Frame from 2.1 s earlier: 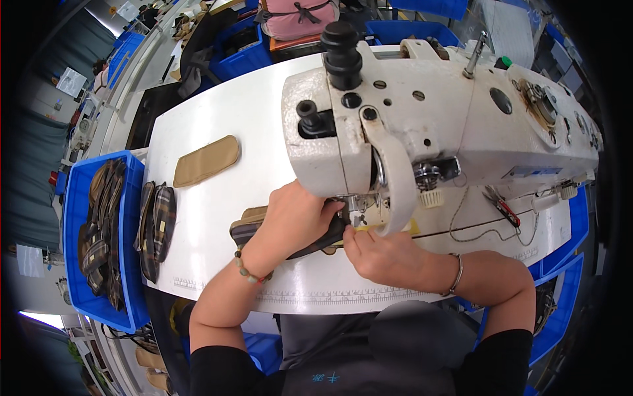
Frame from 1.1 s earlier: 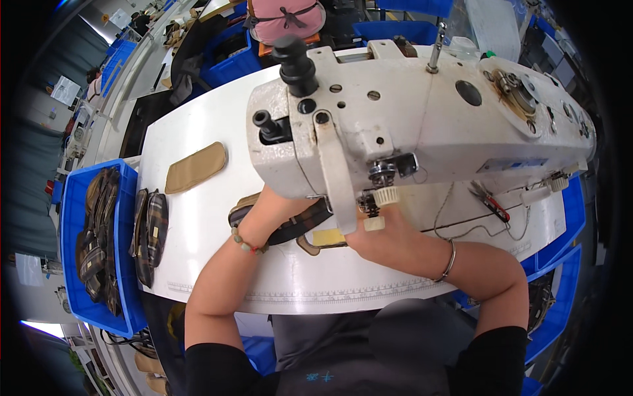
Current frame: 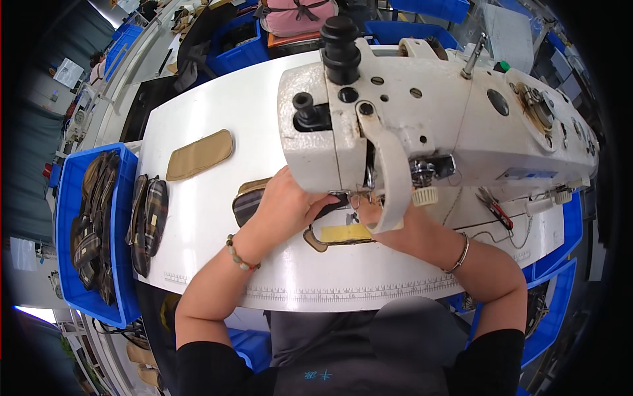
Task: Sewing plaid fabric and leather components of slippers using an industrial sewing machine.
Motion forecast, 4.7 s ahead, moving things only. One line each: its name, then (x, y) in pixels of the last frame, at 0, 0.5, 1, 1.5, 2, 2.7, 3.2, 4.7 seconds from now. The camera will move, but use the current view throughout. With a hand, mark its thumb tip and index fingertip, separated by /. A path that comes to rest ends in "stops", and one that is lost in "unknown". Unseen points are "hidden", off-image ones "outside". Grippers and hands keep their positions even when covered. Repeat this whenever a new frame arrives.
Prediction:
plaid fabric slipper piece with tan lining: (282, 203) (283, 204) (281, 204) (282, 207) (293, 229) (310, 254) (321, 255) (331, 248)
left hand: (331, 206)/(333, 190) (331, 201)/(335, 182) (330, 201)/(332, 178) (325, 195)/(328, 170) (329, 189)/(333, 165) (327, 192)/(316, 185) (326, 188)/(313, 182) (333, 232)/(341, 216)
right hand: (355, 212)/(360, 212) (366, 231)/(354, 212) (358, 228)/(347, 208) (359, 236)/(347, 213) (358, 234)/(353, 221) (348, 249)/(352, 245) (356, 247)/(360, 243) (350, 285)/(351, 265)

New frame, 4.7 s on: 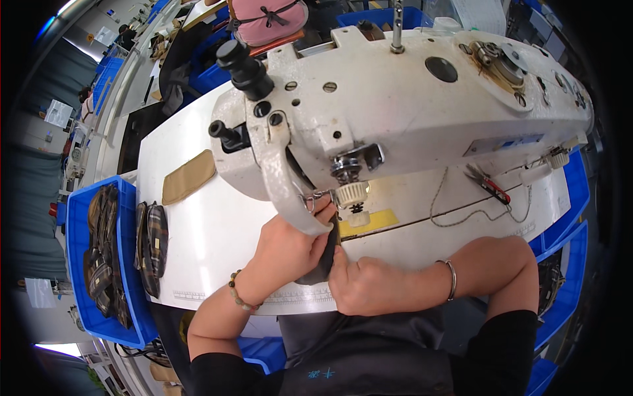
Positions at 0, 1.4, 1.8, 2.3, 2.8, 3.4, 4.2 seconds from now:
plaid fabric slipper piece with tan lining: (322, 247) (316, 224) (316, 224) (313, 206) (316, 203) (319, 215) (318, 222)
left hand: (323, 232)/(328, 215) (321, 246)/(332, 222) (305, 230)/(323, 211) (310, 222)/(318, 208) (313, 218)/(316, 209) (325, 223)/(323, 202) (323, 231)/(328, 222)
right hand: (347, 282)/(345, 262) (346, 266)/(351, 258) (346, 247)/(349, 241) (339, 210)/(342, 207) (343, 211)/(337, 203) (338, 207)/(336, 203) (351, 250)/(349, 240)

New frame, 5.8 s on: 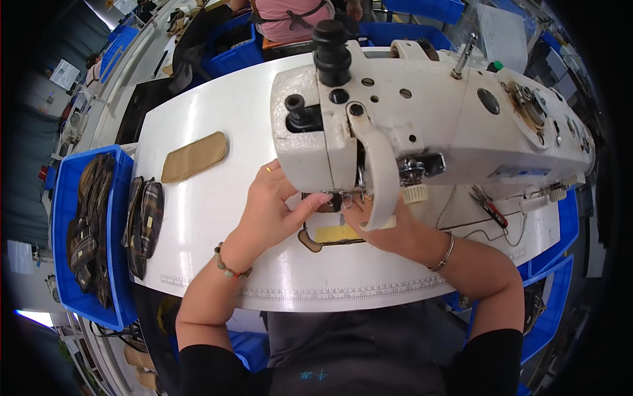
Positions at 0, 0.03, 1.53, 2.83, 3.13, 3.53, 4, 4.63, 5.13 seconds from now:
plaid fabric slipper piece with tan lining: (320, 200) (322, 200) (316, 202) (320, 204) (320, 203) (324, 203) (313, 189) (291, 181) (276, 194)
left hand: (324, 199)/(316, 185) (329, 201)/(324, 185) (325, 205)/(330, 185) (332, 211)/(334, 188) (333, 215)/(336, 190) (335, 204)/(338, 176) (333, 195)/(335, 171) (328, 194)/(331, 169) (328, 191)/(327, 161)
right hand: (346, 208)/(342, 201) (346, 207)/(342, 201) (359, 230)/(352, 217) (356, 236)/(345, 217) (355, 224)/(352, 214) (351, 222)/(347, 210) (361, 229)/(358, 219) (356, 227)/(346, 209) (349, 236)/(334, 218)

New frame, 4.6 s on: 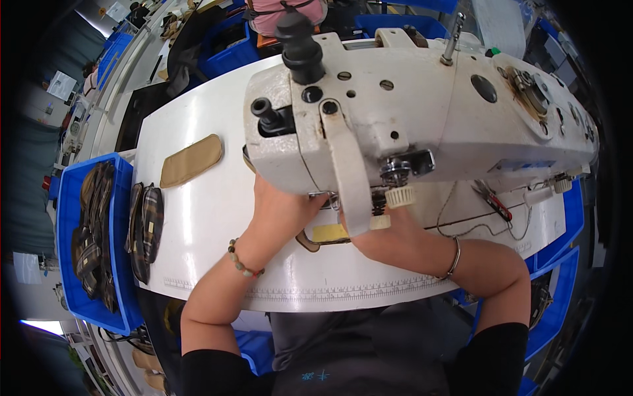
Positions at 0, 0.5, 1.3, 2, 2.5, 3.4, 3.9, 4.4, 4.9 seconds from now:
plaid fabric slipper piece with tan lining: (287, 180) (272, 194) (281, 194) (279, 192) (269, 187) (265, 187) (264, 194) (260, 202) (263, 204)
left hand: (324, 193)/(326, 167) (324, 189)/(322, 159) (316, 186)/(324, 163) (306, 226)/(315, 203) (311, 213)/(318, 204) (309, 210)/(329, 194) (314, 215)/(325, 202) (314, 215)/(323, 201) (313, 209)/(317, 206)
right hand: (356, 224)/(344, 206) (348, 234)/(332, 216) (361, 224)/(352, 208) (336, 212)/(338, 202) (344, 208)/(347, 204) (345, 225)/(340, 213) (346, 226)/(339, 210) (353, 231)/(352, 226) (346, 237)/(351, 234)

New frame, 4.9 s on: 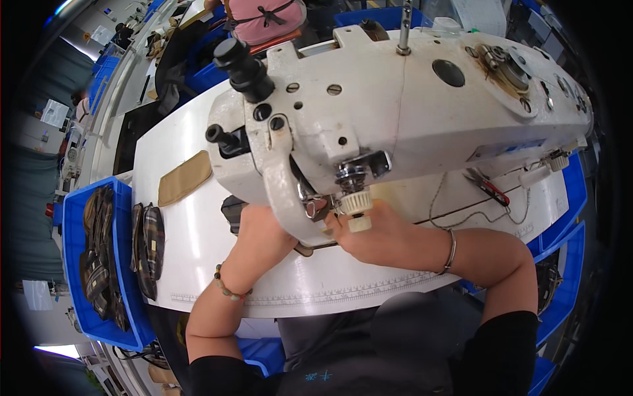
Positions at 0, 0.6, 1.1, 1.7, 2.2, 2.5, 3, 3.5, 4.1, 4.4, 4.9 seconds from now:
plaid fabric slipper piece with tan lining: (255, 215) (253, 216) (265, 225) (266, 226) (270, 236) (286, 253) (288, 253) (300, 258) (296, 239) (303, 257) (307, 252)
left hand: (304, 214)/(307, 211) (302, 218)/(310, 205) (305, 220)/(308, 212) (311, 224)/(315, 212) (314, 215)/(315, 210) (314, 214)/(314, 210) (307, 217)/(318, 205) (311, 213)/(317, 205) (288, 200)/(296, 189) (302, 231)/(310, 232) (311, 224)/(325, 213)
right hand: (341, 239)/(345, 235) (340, 225)/(333, 217) (346, 228)/(335, 214) (346, 231)/(350, 229) (337, 217)/(335, 213) (343, 219)/(337, 212) (339, 223)/(330, 216) (344, 224)/(335, 214) (340, 217)/(334, 208) (338, 236)/(336, 231) (340, 257)/(345, 249)

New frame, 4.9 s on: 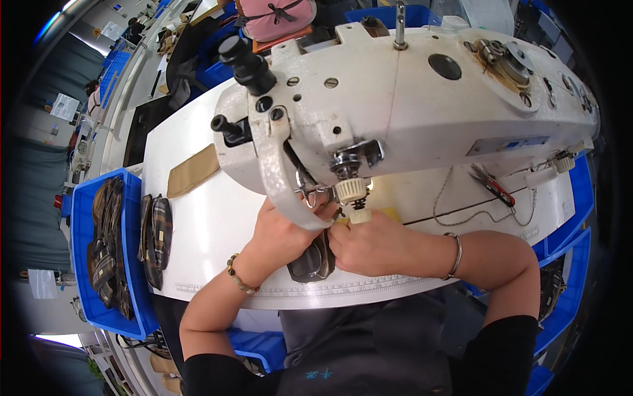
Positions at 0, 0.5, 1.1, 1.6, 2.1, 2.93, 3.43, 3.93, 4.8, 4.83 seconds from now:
plaid fabric slipper piece with tan lining: (312, 246) (311, 244) (319, 246) (326, 234) (320, 233) (304, 211) (318, 209) (321, 222) (308, 209) (308, 209)
left hand: (316, 219)/(330, 208) (311, 227)/(320, 213) (322, 221)/(329, 207) (319, 242)/(331, 229) (318, 219)/(328, 204) (313, 245)/(321, 238) (311, 243)/(333, 228) (319, 230)/(333, 214) (317, 212)/(318, 204) (317, 212)/(318, 204)
right hand: (343, 252)/(349, 245) (339, 257)/(342, 245) (346, 252)/(353, 242) (355, 262)/(354, 244) (349, 245)/(354, 240) (347, 252)/(346, 237) (348, 262)/(347, 248) (350, 252)/(352, 242) (350, 243)/(343, 231) (350, 243)/(343, 231)

